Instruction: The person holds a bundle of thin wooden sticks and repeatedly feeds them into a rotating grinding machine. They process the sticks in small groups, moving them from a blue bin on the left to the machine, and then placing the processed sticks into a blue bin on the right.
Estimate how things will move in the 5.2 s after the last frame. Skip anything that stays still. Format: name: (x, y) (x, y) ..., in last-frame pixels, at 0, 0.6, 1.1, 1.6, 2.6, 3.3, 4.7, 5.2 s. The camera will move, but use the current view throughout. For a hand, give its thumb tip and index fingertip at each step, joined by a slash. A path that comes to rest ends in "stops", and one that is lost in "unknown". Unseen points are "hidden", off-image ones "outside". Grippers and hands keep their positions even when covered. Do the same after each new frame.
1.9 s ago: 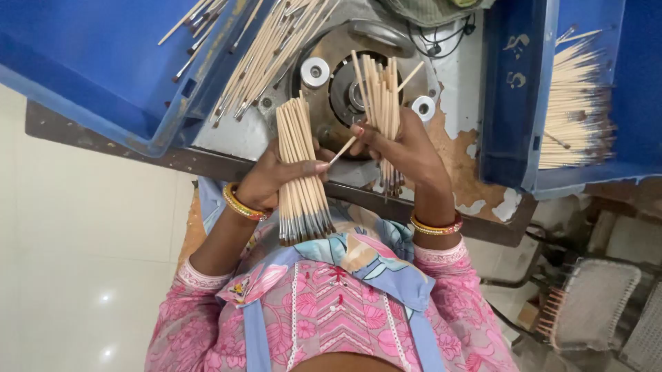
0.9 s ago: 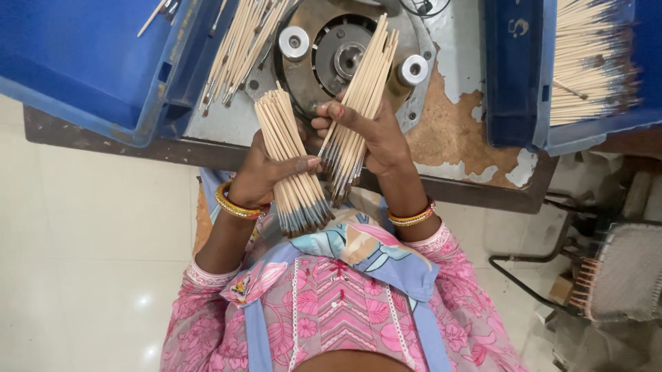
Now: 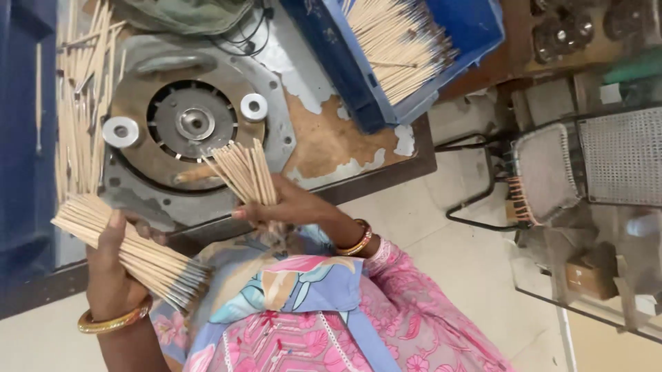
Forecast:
large bundle of wooden paintbrushes: (132, 253) (159, 225) (167, 229) (158, 244) (162, 249) (147, 253) (139, 256) (141, 254)
medium bundle of wooden paintbrushes: (253, 188) (396, 18) hidden hidden hidden hidden hidden hidden
small bunch of wooden paintbrushes: hidden hidden hidden (232, 83) (204, 201) (202, 80) (190, 105) (195, 185)
left hand: (123, 215)/(128, 219) (163, 209)/(159, 197) (181, 217)/(175, 196) (159, 220)/(159, 210) (191, 239)/(178, 208) (159, 231)/(154, 217) (110, 226)/(126, 212) (174, 243)/(158, 210)
right hand: (241, 216)/(243, 208) (393, 65)/(384, 40) (323, 23)/(325, 14) (239, 59)/(243, 73) (209, 206)/(204, 198) (193, 115)/(195, 120) (196, 115)/(196, 95) (213, 195)/(190, 194)

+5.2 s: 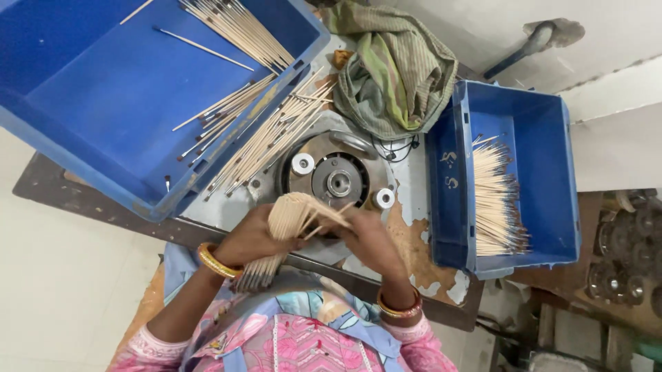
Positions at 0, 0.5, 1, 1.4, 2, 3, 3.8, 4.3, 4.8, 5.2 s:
large bundle of wooden paintbrushes: (276, 238) (257, 243) (266, 233) (260, 235) (281, 237) (267, 230) (271, 236) (256, 244) (276, 242) (259, 245)
small bunch of wooden paintbrushes: (335, 217) (345, 178) (369, 174) (351, 174) (343, 215) (402, 212) (322, 215) (343, 181) (348, 219) (342, 183)
left hand: (300, 244)/(306, 218) (270, 227)/(270, 219) (287, 221)/(284, 211) (274, 228)/(274, 219) (306, 247)/(310, 218) (291, 238)/(289, 217) (290, 242)/(289, 228) (267, 225)/(265, 215) (299, 250)/(301, 228) (266, 225)/(269, 218)
right hand: (340, 230)/(330, 221) (347, 184)/(350, 180) (382, 179)/(379, 173) (348, 190)/(341, 175) (345, 226)/(345, 211) (380, 207)/(377, 205) (322, 231)/(320, 213) (352, 195)/(354, 171) (344, 230)/(343, 218) (355, 194)/(353, 174)

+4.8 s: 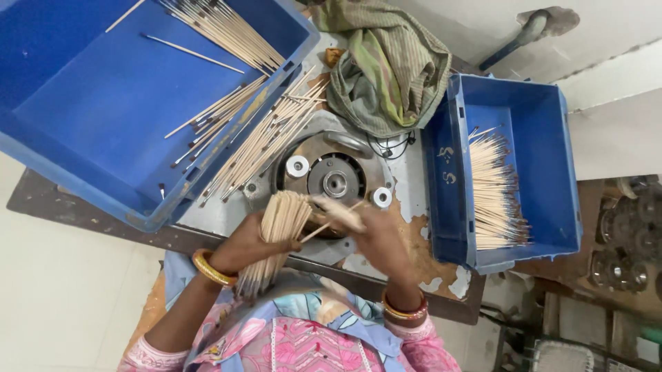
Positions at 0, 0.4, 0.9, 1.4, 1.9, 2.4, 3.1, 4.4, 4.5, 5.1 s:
large bundle of wooden paintbrushes: (274, 241) (258, 244) (267, 230) (260, 241) (268, 239) (267, 237) (262, 242) (264, 243) (258, 242) (279, 245)
small bunch of wooden paintbrushes: (345, 216) (339, 180) (403, 203) (347, 180) (346, 175) (317, 213) (349, 184) (343, 179) (340, 176) (324, 225)
left hand: (297, 248)/(300, 227) (264, 224)/(268, 218) (290, 232)/(287, 208) (273, 228)/(271, 219) (285, 230)/(283, 218) (292, 238)/(289, 222) (281, 232)/(279, 226) (285, 229)/(281, 220) (275, 232)/(272, 224) (306, 256)/(310, 234)
right hand: (342, 227)/(341, 215) (353, 191)/(350, 170) (377, 202)/(372, 194) (343, 186)/(340, 173) (357, 190)/(359, 182) (313, 229)/(311, 219) (343, 195)/(336, 183) (358, 192)/(357, 170) (351, 189)/(352, 165) (314, 242)/(317, 226)

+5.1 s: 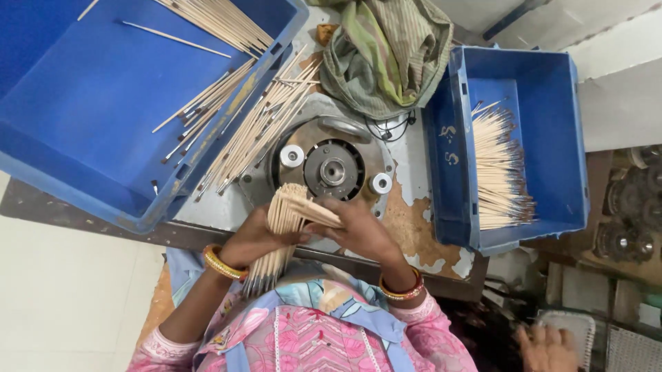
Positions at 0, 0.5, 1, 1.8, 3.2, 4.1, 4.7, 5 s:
large bundle of wooden paintbrushes: (276, 236) (273, 232) (273, 230) (270, 228) hidden (268, 231) (248, 225) (254, 224)
small bunch of wooden paintbrushes: (321, 214) (344, 168) (309, 219) (339, 191) (308, 245) (308, 219) (337, 165) (356, 197)
left hand: (304, 245)/(308, 223) (290, 224)/(286, 213) (295, 231)/(289, 208) (288, 229)/(289, 212) unknown
right hand: (311, 232)/(314, 215) (360, 182)/(357, 160) (311, 232)/(312, 220) (327, 208)/(319, 193) (317, 254)/(318, 236) (322, 220)/(316, 209) (323, 177)/(326, 166) (324, 206)/(325, 192)

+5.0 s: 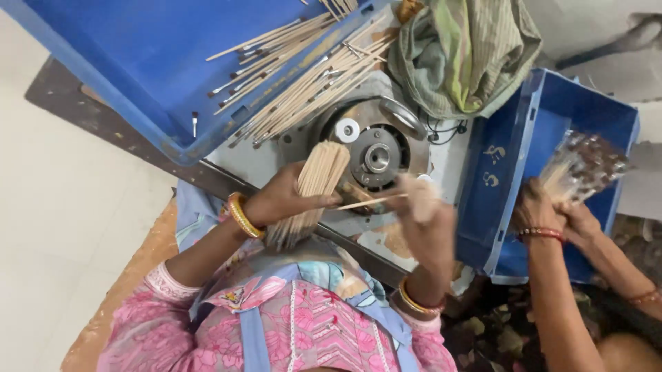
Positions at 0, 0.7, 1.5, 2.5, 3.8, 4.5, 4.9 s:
large bundle of wooden paintbrushes: (308, 194) (317, 186) (318, 198) (307, 191) (298, 197) (295, 199) (311, 204)
small bunch of wooden paintbrushes: (422, 198) (362, 190) (373, 193) (457, 194) (401, 152) (389, 152) (380, 202)
left hand: (332, 199)/(334, 178) (335, 204)/(339, 176) (338, 208)/(341, 188) (330, 201)/(331, 190) (318, 196)/(316, 185) (312, 188)/(312, 180) (333, 207)/(340, 189)
right hand: (385, 198)/(389, 183) (378, 189)/(375, 176) (379, 189)/(387, 179) (403, 198)/(405, 184) (390, 168)/(394, 153) (395, 165)/(404, 142) (370, 213)/(376, 195)

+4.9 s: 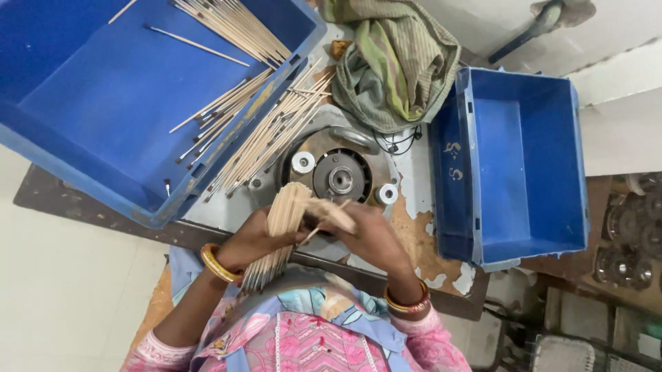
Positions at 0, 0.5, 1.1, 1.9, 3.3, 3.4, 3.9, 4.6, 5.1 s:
large bundle of wooden paintbrushes: (278, 234) (259, 241) (272, 241) (271, 235) (279, 223) (272, 224) (267, 231) (266, 236) (279, 228)
small bunch of wooden paintbrushes: (334, 215) (338, 176) (345, 180) (345, 169) (310, 219) (362, 203) (341, 168) (340, 174) (362, 210)
left hand: (299, 231)/(303, 214) (275, 226)/(275, 218) (283, 220)/(284, 213) (285, 215)/(288, 207) (299, 229)/(300, 214) (296, 222)/(297, 212) (284, 224)/(281, 212) (279, 223)/(279, 212) (300, 228)/(302, 215)
right hand: (328, 227)/(329, 210) (346, 187)/(349, 165) (361, 189)/(361, 165) (364, 182)/(364, 162) (318, 226)/(318, 206) (335, 216)/(340, 201) (347, 187)/(350, 172) (352, 187)/(355, 163) (345, 220)/(345, 204)

